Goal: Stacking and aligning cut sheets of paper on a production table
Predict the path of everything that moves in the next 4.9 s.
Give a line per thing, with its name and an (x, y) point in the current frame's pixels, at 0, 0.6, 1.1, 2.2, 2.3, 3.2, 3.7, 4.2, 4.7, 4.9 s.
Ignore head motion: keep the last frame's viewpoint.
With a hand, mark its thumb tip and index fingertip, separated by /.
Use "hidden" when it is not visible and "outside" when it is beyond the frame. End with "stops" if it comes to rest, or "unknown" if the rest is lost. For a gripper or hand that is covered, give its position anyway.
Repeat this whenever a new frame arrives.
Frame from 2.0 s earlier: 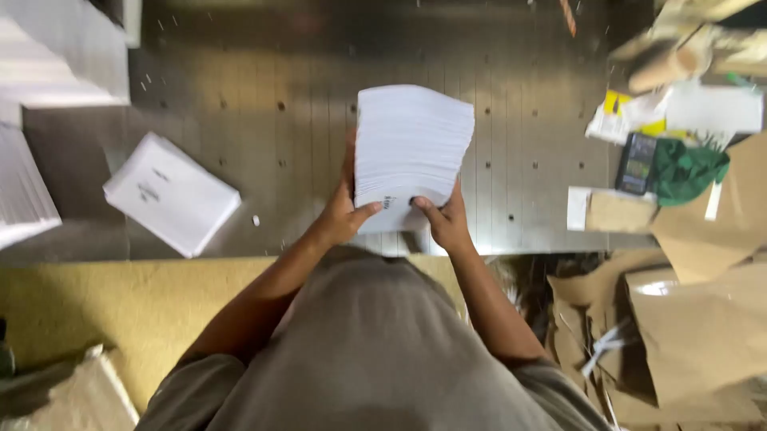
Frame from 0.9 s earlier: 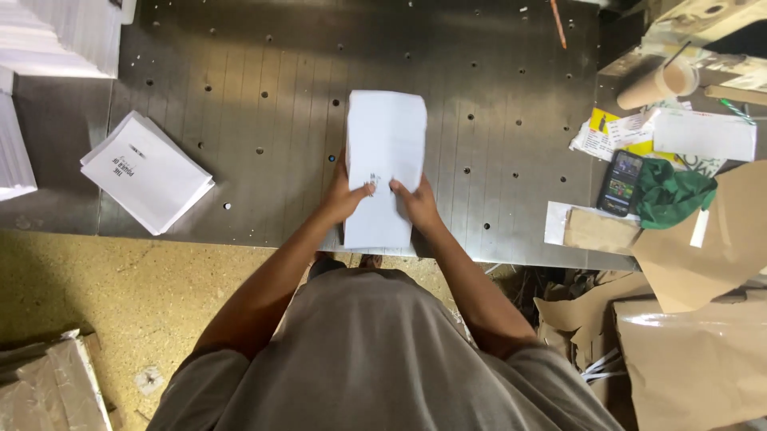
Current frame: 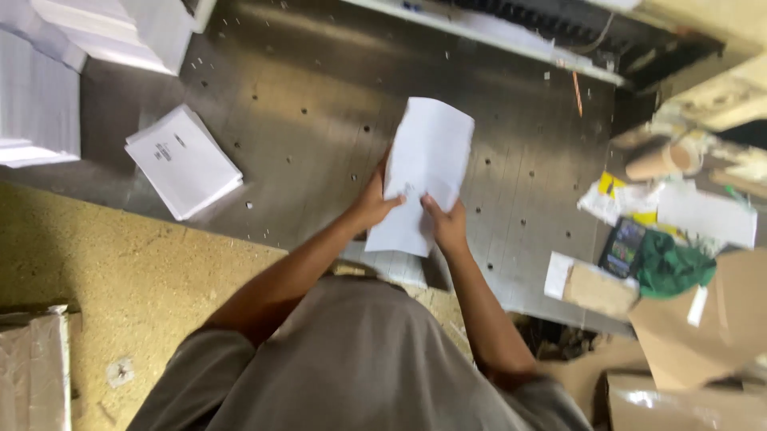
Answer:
thick stack of printed white sheets: (422, 174) (410, 231) (418, 217) (395, 222) (390, 212) (369, 196) (348, 166) (339, 168) (334, 176) (334, 183)
left hand: (408, 193)/(389, 146) (387, 249)/(375, 185) (399, 232)/(391, 186) (365, 232)/(356, 206) (363, 223)/(355, 198) (338, 201)/(328, 186) (317, 176)/(320, 142) (329, 174)/(328, 146) (325, 182)/(323, 159) (332, 191)/(327, 171)
right hand: (422, 192)/(429, 187) (404, 255)/(451, 194) (410, 237)/(438, 203) (378, 221)/(375, 210) (364, 199)/(369, 197) (354, 201)/(344, 180) (351, 183)/(373, 155) (357, 180)/(352, 153) (355, 170)/(347, 152) (350, 173)/(343, 155)

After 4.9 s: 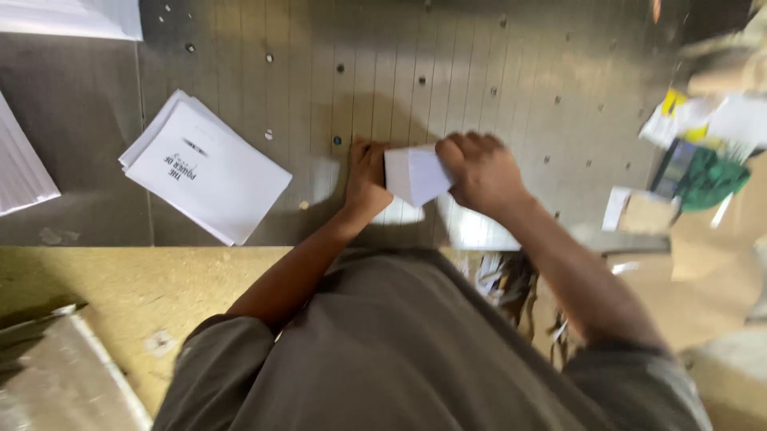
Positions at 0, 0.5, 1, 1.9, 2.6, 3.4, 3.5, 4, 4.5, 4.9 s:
thick stack of printed white sheets: (418, 174) (433, 146) (433, 18) outside outside outside outside outside outside outside
left hand: (399, 170)/(394, 150) (404, 175)/(386, 162) (401, 54)/(361, 28) outside outside outside outside outside outside outside
right hand: (454, 173)/(446, 154) (440, 151)/(459, 146) (443, 52)/(467, 47) outside outside outside outside outside outside outside

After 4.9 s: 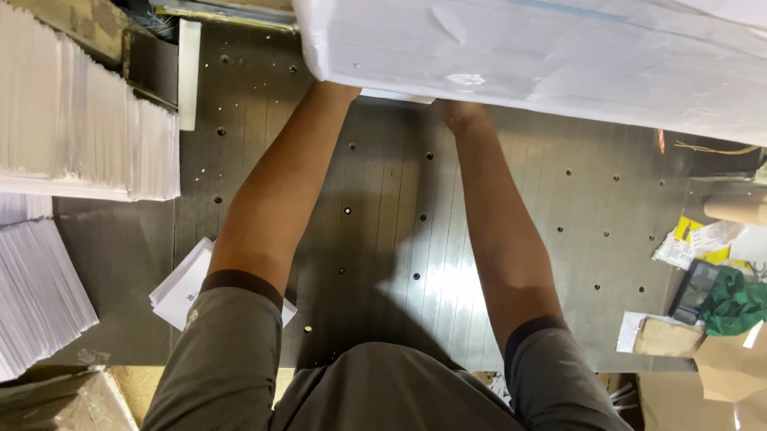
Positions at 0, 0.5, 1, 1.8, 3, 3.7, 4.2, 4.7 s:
thick stack of printed white sheets: (397, 96) (401, 86) (401, 103) (406, 105) (412, 72) stops
left hand: (369, 43)/(359, 36) (356, 46)/(349, 41) (392, 103)/(383, 109) (396, 103)/(389, 106) (284, 357)/(292, 355) (271, 343)/(272, 356) (273, 337)/(268, 355) (272, 339)/(275, 351)
right hand: (458, 102)/(461, 107) (456, 96)/(464, 96) (415, 103)/(424, 112) (422, 108)/(429, 111) (621, 360)/(589, 368) (632, 367)/(590, 374) (634, 365)/(592, 371) (626, 360)/(592, 370)

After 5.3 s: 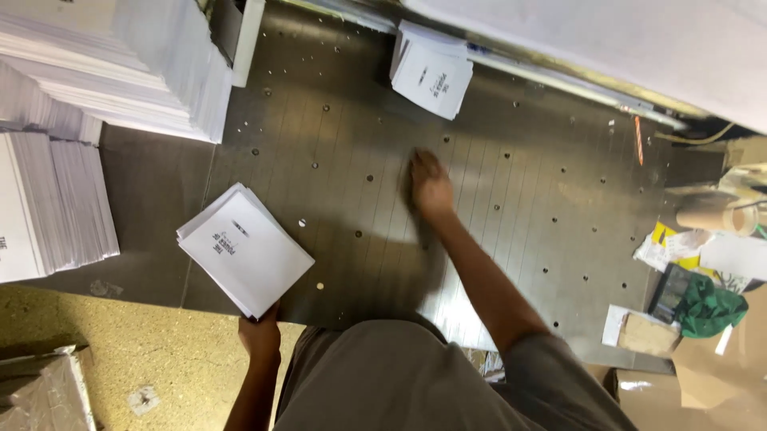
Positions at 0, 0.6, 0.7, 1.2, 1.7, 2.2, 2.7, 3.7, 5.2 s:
thick stack of printed white sheets: (431, 74) (431, 74) (427, 60) (361, 210) (350, 331) (416, 342) (417, 323) (351, 393) outside
left hand: (279, 299)/(261, 301) (279, 300)/(261, 305) (278, 300)/(260, 303) (302, 322)/(278, 306) (361, 349)/(338, 345) (374, 355)/(342, 317) (395, 339)/(357, 310) (346, 405)/(326, 382) outside
right hand: (419, 170)/(419, 155) (472, 68)/(482, 71) (440, 73)/(470, 64) (374, 194)/(363, 168) (388, 314)/(399, 293) (430, 319)/(414, 296) (432, 310)/(425, 252) (379, 364)/(363, 334) outside

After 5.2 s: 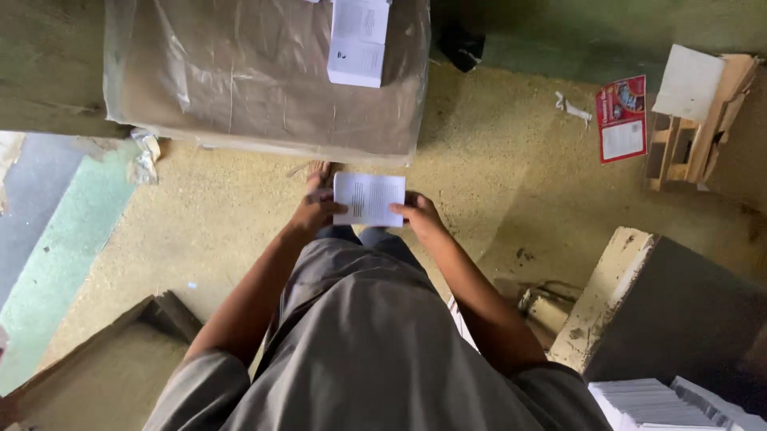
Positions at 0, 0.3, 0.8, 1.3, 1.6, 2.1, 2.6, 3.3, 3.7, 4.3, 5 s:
thick stack of printed white sheets: (369, 199) (364, 100) (372, 38) (368, 27) (359, 24) stops
left hand: (352, 209)/(348, 197) (347, 106)/(341, 91) (357, 39)/(347, 30) (356, 16)/(346, 14) (282, 87)/(277, 88) (323, 233)/(319, 229) (452, 390)/(449, 388) outside outside outside outside
right hand: (385, 207)/(393, 197) (376, 102)/(389, 95) (380, 34)/(389, 34) (397, 12)/(390, 32) (418, 125)/(413, 141) (391, 401)/(380, 401) outside outside outside outside outside

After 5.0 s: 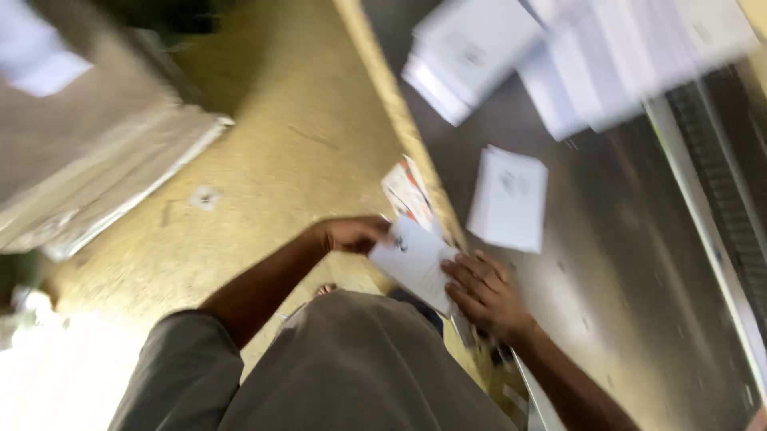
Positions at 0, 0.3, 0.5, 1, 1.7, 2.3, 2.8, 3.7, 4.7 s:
small cut paper stack with a black icon: (416, 261) (299, 235) (250, 207) (85, 134) (58, 69) (52, 59) (61, 66) hidden hidden
left hand: (397, 234)/(410, 240) (261, 243)/(278, 222) (223, 215)/(224, 204) (86, 150)/(69, 129) (35, 77)/(36, 85) (17, 38)/(31, 52) (35, 125)/(32, 113) (228, 201)/(237, 192) (474, 185)/(526, 155)
right hand: (452, 284)/(444, 287) (367, 219)/(365, 203) (296, 192)/(299, 193) (106, 131)/(45, 63) (36, 53)/(70, 52) (17, 33)/(70, 38) (87, 20)/(114, 35) (353, 336)/(364, 328) (522, 263)/(549, 225)

